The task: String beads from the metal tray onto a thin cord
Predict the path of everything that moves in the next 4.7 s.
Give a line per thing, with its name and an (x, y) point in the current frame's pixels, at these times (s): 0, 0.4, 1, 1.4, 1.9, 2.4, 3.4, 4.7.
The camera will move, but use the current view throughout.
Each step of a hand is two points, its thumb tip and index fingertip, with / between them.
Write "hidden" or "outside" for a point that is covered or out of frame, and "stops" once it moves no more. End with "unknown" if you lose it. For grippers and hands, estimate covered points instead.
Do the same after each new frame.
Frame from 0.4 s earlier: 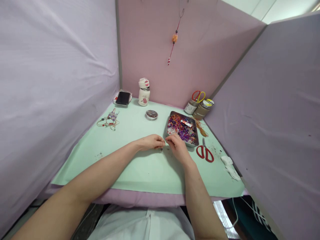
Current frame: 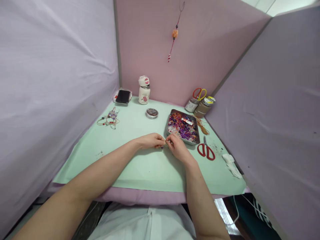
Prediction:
left hand: (168, 144)/(163, 147) (167, 144)/(162, 146) (165, 144)/(164, 145) (166, 142)/(165, 143) (166, 139)/(166, 140) (167, 138)/(166, 139) (167, 140)/(168, 141) (167, 136)/(165, 137)
right hand: (167, 141)/(166, 143) (167, 141)/(166, 142) (168, 141)/(168, 144) (167, 141)/(169, 145) (168, 141)/(169, 142) (171, 136)/(170, 136) (169, 139)/(170, 141) (169, 138)/(167, 138)

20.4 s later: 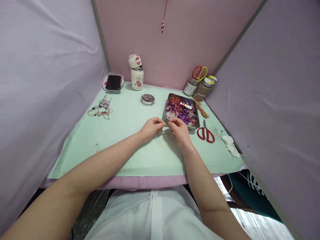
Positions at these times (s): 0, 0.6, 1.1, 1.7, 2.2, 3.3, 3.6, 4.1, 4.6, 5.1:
left hand: (166, 124)/(164, 125) (166, 124)/(164, 125) (167, 126)/(166, 127) (168, 124)/(167, 126) (166, 122)/(164, 123) (164, 122)/(162, 123) (164, 121)/(163, 123) (166, 122)/(161, 119) (168, 125)/(163, 118) (166, 130)/(165, 120)

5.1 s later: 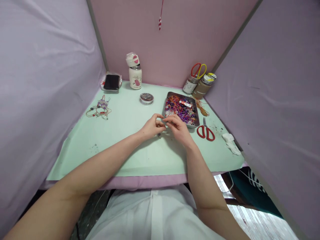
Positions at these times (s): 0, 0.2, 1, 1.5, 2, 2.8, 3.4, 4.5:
left hand: (165, 129)/(164, 119) (167, 133)/(166, 118) (167, 132)/(167, 117) (167, 125)/(165, 123) (165, 123)/(165, 122) (162, 121)/(162, 121) (167, 123)/(164, 123) (166, 123)/(164, 121)
right hand: (167, 124)/(164, 122) (166, 127)/(163, 127) (168, 127)/(167, 128) (168, 123)/(168, 125) (166, 122)/(166, 125) (166, 121)/(165, 123) (167, 120)/(166, 123) (169, 120)/(168, 122)

